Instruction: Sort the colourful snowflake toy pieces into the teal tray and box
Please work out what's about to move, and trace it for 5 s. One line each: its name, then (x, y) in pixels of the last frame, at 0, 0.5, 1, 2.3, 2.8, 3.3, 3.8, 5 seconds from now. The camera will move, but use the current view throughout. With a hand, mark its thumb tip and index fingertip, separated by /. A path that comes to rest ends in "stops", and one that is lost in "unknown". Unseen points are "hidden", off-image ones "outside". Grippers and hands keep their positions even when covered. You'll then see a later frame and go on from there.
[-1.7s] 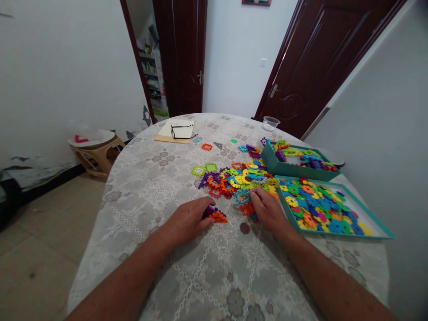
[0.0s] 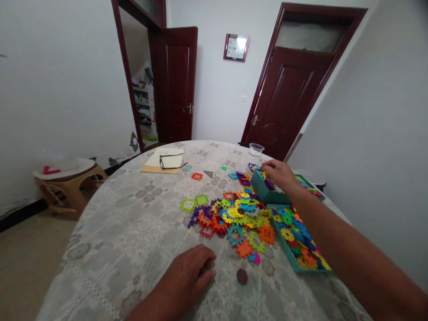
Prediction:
stack of red, blue and orange square toy pieces: hidden hidden (234, 247) (226, 251) (227, 251) (219, 258) (215, 259) (215, 256)
left hand: (209, 276)/(214, 269) (213, 273)/(216, 266) (214, 272)/(217, 266) (214, 271)/(223, 252) (216, 271)/(226, 253) (217, 266)/(217, 264) (212, 266)/(212, 265) (214, 269)/(216, 240)
right hand: (264, 169)/(262, 168) (249, 269)/(245, 259) (246, 258)/(237, 240) (230, 263)/(228, 255) (229, 264)/(226, 258) (231, 248)/(225, 238) (224, 235)/(223, 232) (233, 233)/(234, 240)

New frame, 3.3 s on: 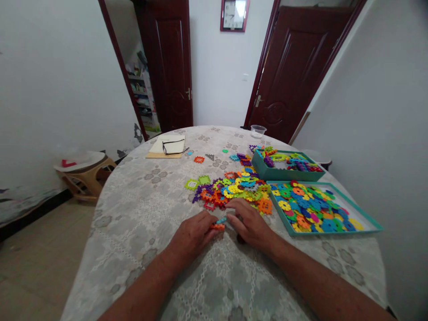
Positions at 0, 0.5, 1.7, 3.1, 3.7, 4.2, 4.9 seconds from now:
stack of red, blue and orange square toy pieces: (219, 225) (215, 225) (216, 224) (208, 228) (199, 229) (201, 230) (206, 228)
left hand: (218, 230)/(218, 230) (213, 231)/(213, 230) (215, 233)/(216, 211) (208, 236)/(207, 230) (200, 239)/(198, 232) (204, 240)/(202, 231) (209, 234)/(207, 227)
right hand: (229, 216)/(224, 209) (224, 208)/(223, 206) (231, 205)/(233, 211) (214, 226)/(213, 231) (214, 228)/(211, 231) (230, 209)/(226, 209) (228, 208)/(227, 210)

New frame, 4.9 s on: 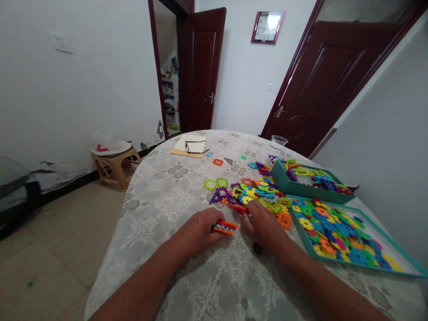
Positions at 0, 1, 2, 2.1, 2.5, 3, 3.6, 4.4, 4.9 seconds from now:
stack of red, blue and orange square toy pieces: (225, 228) (229, 229) (232, 223) (230, 222) (239, 220) (315, 167) hidden hidden hidden
left hand: (227, 236)/(225, 228) (231, 236)/(229, 230) (229, 232)/(235, 216) (225, 231)/(233, 213) (230, 230)/(239, 213) (227, 228)/(237, 221) (228, 224)/(230, 220) (231, 228)/(229, 225) (233, 226)/(231, 219)
right hand: (246, 214)/(245, 216) (258, 210)/(256, 207) (239, 231)/(233, 218) (236, 235)/(231, 215) (244, 233)/(238, 210) (318, 173)/(317, 160) (301, 194)/(294, 191) (285, 249)/(282, 244) (283, 236)/(277, 230)

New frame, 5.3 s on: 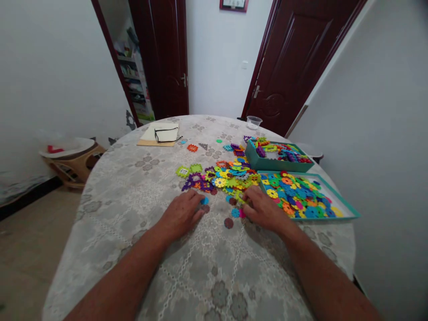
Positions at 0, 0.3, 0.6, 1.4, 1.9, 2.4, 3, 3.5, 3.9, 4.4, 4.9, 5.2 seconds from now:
handful of small round toy discs: (235, 209) (235, 209) (235, 209) (227, 200) (239, 203) (237, 214) (243, 212) (233, 216) (231, 218) (227, 217) (258, 184) (280, 177)
left hand: (206, 210)/(205, 205) (207, 210)/(206, 204) (208, 208)/(207, 202) (208, 211)/(210, 208) (214, 225)/(222, 219) (221, 229)/(228, 226) (227, 230)/(229, 226) (226, 227)/(230, 219) (223, 228)/(227, 222) (222, 224)/(230, 206) (224, 216)/(231, 199) (223, 216)/(232, 202)
right hand: (247, 205)/(245, 204) (244, 197)/(243, 196) (234, 205)/(235, 204) (227, 205)/(225, 203) (240, 205)/(236, 199) (242, 218)/(238, 216) (246, 218)/(241, 213) (237, 222)/(231, 219) (234, 228)/(231, 224) (226, 226)/(224, 224) (254, 189)/(250, 189) (280, 179)/(274, 170)

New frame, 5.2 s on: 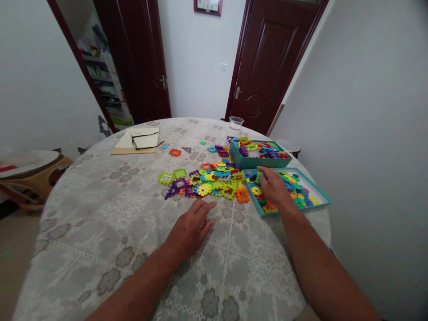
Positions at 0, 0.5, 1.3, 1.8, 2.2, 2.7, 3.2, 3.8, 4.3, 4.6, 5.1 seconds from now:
stack of green, yellow and orange square toy pieces: hidden (230, 188) (212, 211) (214, 215) (213, 221) (213, 225) (214, 228) (214, 225) (205, 216) (201, 220) (200, 224)
left hand: (210, 221)/(218, 205) (210, 222)/(217, 213) (203, 219)/(206, 209) (207, 226)/(210, 216) (209, 227)/(210, 214) (205, 229)/(208, 220) (208, 229)/(211, 227) (207, 227)/(209, 224) (201, 222)/(196, 226) (198, 225)/(199, 226) (194, 227)/(201, 226)
right hand: (262, 176)/(257, 168) (241, 190)/(235, 181) (220, 215)/(213, 205) (225, 218)/(222, 205) (224, 219)/(223, 215) (225, 221)/(225, 216) (221, 221)/(221, 217) (219, 221)/(221, 221) (227, 206)/(222, 206) (224, 213)/(218, 205) (232, 199)/(231, 200)

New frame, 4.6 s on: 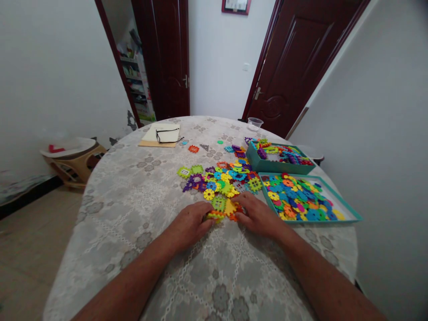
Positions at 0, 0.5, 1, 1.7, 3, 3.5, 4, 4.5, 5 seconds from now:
stack of green, yellow and orange square toy pieces: (216, 216) (215, 219) (218, 217) (215, 220) (216, 222) (216, 217) (239, 190) (269, 144) (266, 147)
orange square toy piece: (235, 215) (235, 215) hidden hidden (231, 211) (220, 212) hidden hidden hidden
left hand: (213, 220)/(214, 221) (209, 221)/(216, 221) (211, 222)/(217, 218) (209, 223)/(213, 222) (211, 226)/(216, 218) (211, 223)/(218, 200) unknown
right hand: (239, 213)/(232, 203) (248, 199)/(246, 200) (230, 219)/(227, 220) (227, 207)/(226, 210) (231, 219)/(228, 208) (220, 227)/(212, 210) (243, 193)/(238, 181) (275, 144)/(275, 141) unknown

